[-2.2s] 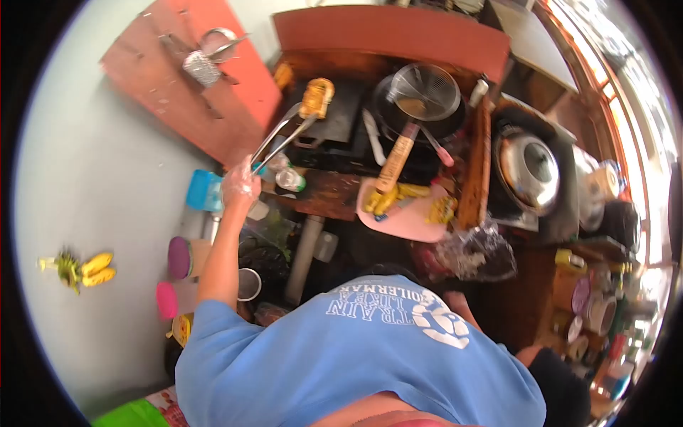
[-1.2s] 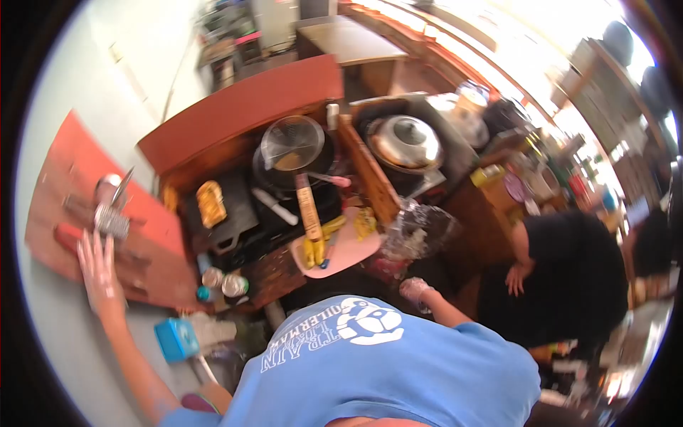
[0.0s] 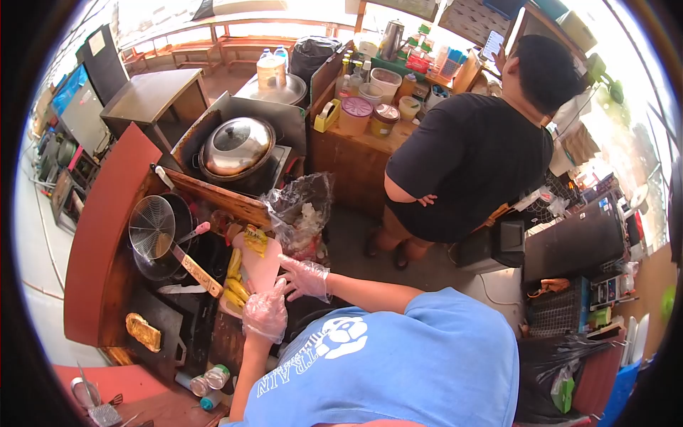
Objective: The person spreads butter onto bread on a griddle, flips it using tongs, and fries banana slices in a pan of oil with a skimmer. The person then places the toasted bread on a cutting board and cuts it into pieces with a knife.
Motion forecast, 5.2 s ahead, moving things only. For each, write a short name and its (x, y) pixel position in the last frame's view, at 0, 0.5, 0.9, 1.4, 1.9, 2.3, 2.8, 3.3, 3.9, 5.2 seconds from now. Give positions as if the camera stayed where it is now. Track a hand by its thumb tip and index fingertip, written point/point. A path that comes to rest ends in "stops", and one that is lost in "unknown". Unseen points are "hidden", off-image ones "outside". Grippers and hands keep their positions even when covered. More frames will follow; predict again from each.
left hand: (280, 300)/(283, 283) (287, 291)/(288, 273) (303, 285)/(295, 262) (322, 276)/(307, 248) (316, 271)/(320, 254) (311, 273)/(314, 259) (283, 293)/(287, 277) (263, 315)/(265, 298) (192, 308)/(193, 307) (216, 270)/(225, 263)
right hand: (286, 254)/(271, 272) (297, 235)/(280, 248) (302, 221)/(288, 240) (300, 214)/(289, 233) (298, 219)/(287, 224) (301, 225)/(288, 223) (288, 227)/(283, 230) (278, 231)/(275, 233) (264, 244)/(273, 251) (292, 174)/(287, 176)

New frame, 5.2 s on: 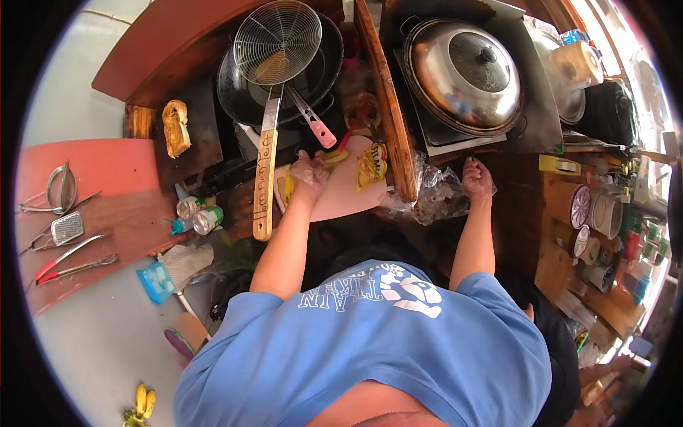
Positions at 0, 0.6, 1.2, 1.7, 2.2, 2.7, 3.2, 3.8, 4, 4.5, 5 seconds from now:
wire skimmer with wooden handle: (272, 105) (272, 105) (272, 105) (272, 105) (272, 105) (272, 105) (272, 105) (262, 116) (245, 87) (421, 45) (439, 87)
domed steel wok lid: (465, 75) (465, 75) (465, 75) (465, 75) (465, 75) (465, 75) (465, 75) (487, 53) (503, 46) (535, 57) (539, 74)
fries and fried slices: hidden hidden hidden hidden hidden hidden hidden (457, 82) (457, 82) (457, 82) (484, 103)
left hand: (303, 148)/(319, 154) (300, 148)/(312, 150) (312, 157)/(307, 156) (307, 150)/(313, 154) (316, 179)/(327, 187) (332, 197)/(339, 200) (306, 278)/(306, 276) (262, 204)/(263, 193) (254, 226)/(246, 191) (400, 112)/(395, 99) (408, 154)/(401, 153)
right hand: (476, 159)/(471, 157) (475, 159)/(472, 158) (475, 159)/(471, 159) (473, 159)/(469, 157) (469, 155)/(467, 158) (470, 156)/(467, 159) (505, 81)/(515, 76) (531, 52)/(526, 41) (543, 57)/(539, 45) (566, 70)/(565, 71) (568, 91)/(566, 89)

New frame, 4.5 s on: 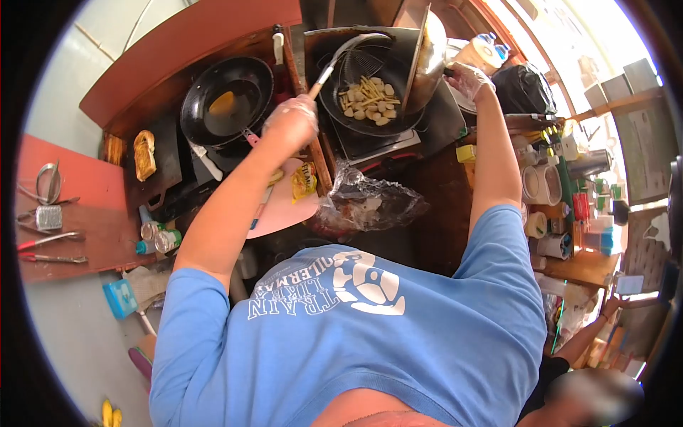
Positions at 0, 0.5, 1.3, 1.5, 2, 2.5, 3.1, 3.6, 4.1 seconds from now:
wire skimmer with wooden handle: (329, 73) (343, 101) (343, 93) (343, 97) (342, 79) (331, 82) (340, 95) (279, 90) (212, 138)
domed steel wok lid: (425, 62) (431, 75) (447, 74) (445, 74) (438, 73) (436, 73) (439, 65) (422, 58) (378, 90)
fries and fried slices: (368, 101) (388, 110) (371, 104) (374, 102) (370, 104) (373, 107) (371, 100) (365, 98) (365, 98)
left hand: (304, 114)/(302, 107) (312, 141)/(307, 141) (289, 154)/(299, 129) (292, 151)/(301, 133) (294, 119)/(302, 105) (284, 141)/(289, 119) (298, 143)/(305, 122) (253, 173)/(251, 148) (208, 181)/(215, 182)
right hand: (450, 62)/(451, 64) (456, 79)/(456, 79) (472, 86)/(470, 86) (470, 85)/(468, 85) (464, 85)/(462, 84) (463, 83)/(462, 82) (466, 74)/(468, 73) (452, 57)/(454, 58) (386, 65)/(395, 66)

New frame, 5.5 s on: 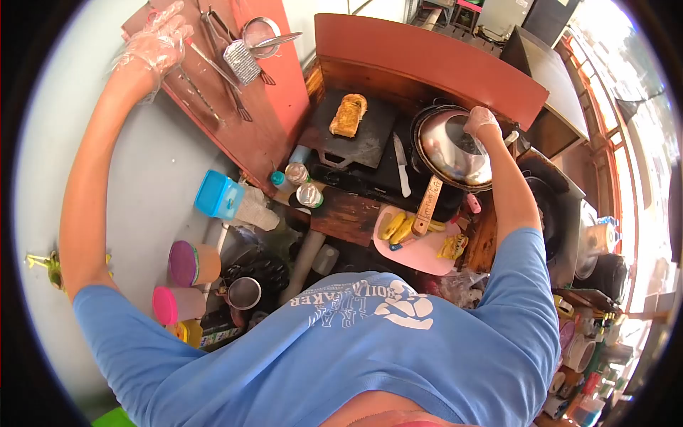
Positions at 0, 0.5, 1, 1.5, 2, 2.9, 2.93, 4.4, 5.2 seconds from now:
red-handled metal tongs: (201, 77) (299, 156) (333, 136) (323, 124) (293, 146) (323, 128) (323, 128) (316, 140) (330, 131)
small green and silver can: (308, 195) (308, 195) (308, 195) (308, 195) (308, 195) (308, 195) (308, 195) (428, 251) (440, 241)
left hand: (171, 50)/(174, 37) (292, 174)/(294, 169) (327, 144)/(330, 145) (318, 134)/(309, 139) (280, 167)/(282, 170) (311, 145)/(307, 137) (311, 145)/(307, 138) (302, 160)/(297, 150) (318, 150)/(313, 145)
right hand: (471, 126)/(473, 123) (468, 127)/(473, 120) (494, 231)/(490, 230) (441, 289)/(437, 290) (408, 297)/(409, 300) (401, 303)/(403, 305) (398, 298)/(400, 299) (416, 249)/(436, 245) (415, 266)/(442, 264)

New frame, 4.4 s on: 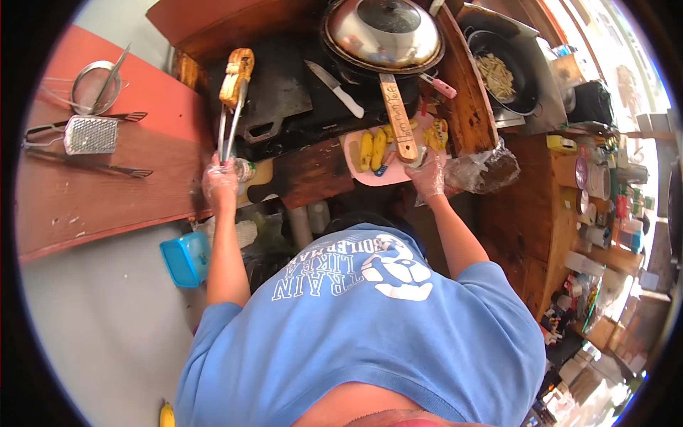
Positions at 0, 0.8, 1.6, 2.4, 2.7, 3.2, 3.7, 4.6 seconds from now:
red-handled metal tongs: (229, 128) (237, 108) (242, 137) (246, 139) (248, 136) (244, 124) (244, 116) (247, 130)
small green and silver can: (417, 158) (423, 140) stops
left hand: (230, 159)/(219, 153) (239, 136)/(230, 135) (250, 177)/(235, 172) (259, 185)/(254, 183) (261, 173)/(255, 170) (255, 154)/(244, 155) (254, 149)/(243, 146) (256, 163)/(242, 159)
right hand: (406, 166)/(423, 148) (415, 182)/(440, 163) (434, 241)/(443, 241) (577, 237)/(565, 227) (503, 228)/(494, 227) (436, 229)/(433, 232) (450, 264)/(449, 262) (448, 246)/(448, 246)

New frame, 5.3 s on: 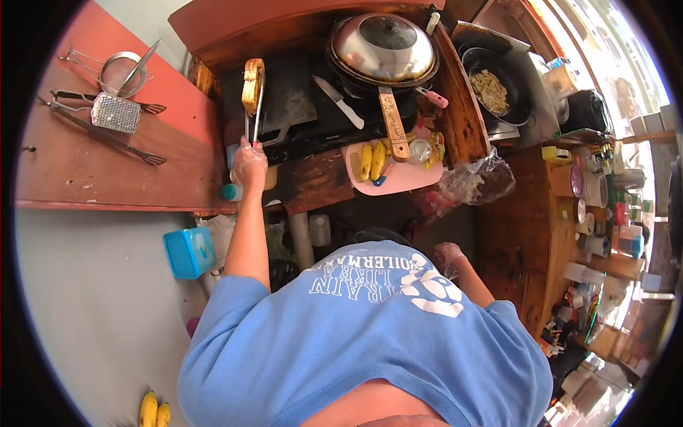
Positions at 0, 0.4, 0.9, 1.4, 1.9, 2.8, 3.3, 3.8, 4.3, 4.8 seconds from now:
toasted bread: (253, 85) (253, 84) (254, 86) (254, 86) (254, 84) (257, 85) (256, 84) (259, 89) (325, 167) (319, 185)
red-handled metal tongs: (253, 115) (253, 113) (256, 130) (255, 124) (255, 110) (258, 143) (256, 116) (257, 117) (311, 187) (302, 213)
left hand: (259, 144)/(245, 139) (250, 138)/(255, 136) (262, 160)/(248, 154) (257, 150)/(246, 142) (259, 137)/(250, 133) (270, 179)/(254, 177) (262, 142)/(252, 141) (259, 144)/(253, 145) (295, 227)/(297, 227) (291, 250)/(294, 246)
right hand: (433, 257)/(435, 256) (435, 274)/(437, 274) (430, 259)/(430, 261) (434, 261)/(435, 265) (440, 268)/(442, 267) (442, 265)/(442, 266) (443, 258)/(444, 262) (456, 259)/(459, 260) (461, 242)/(461, 242) (451, 234)/(450, 239)

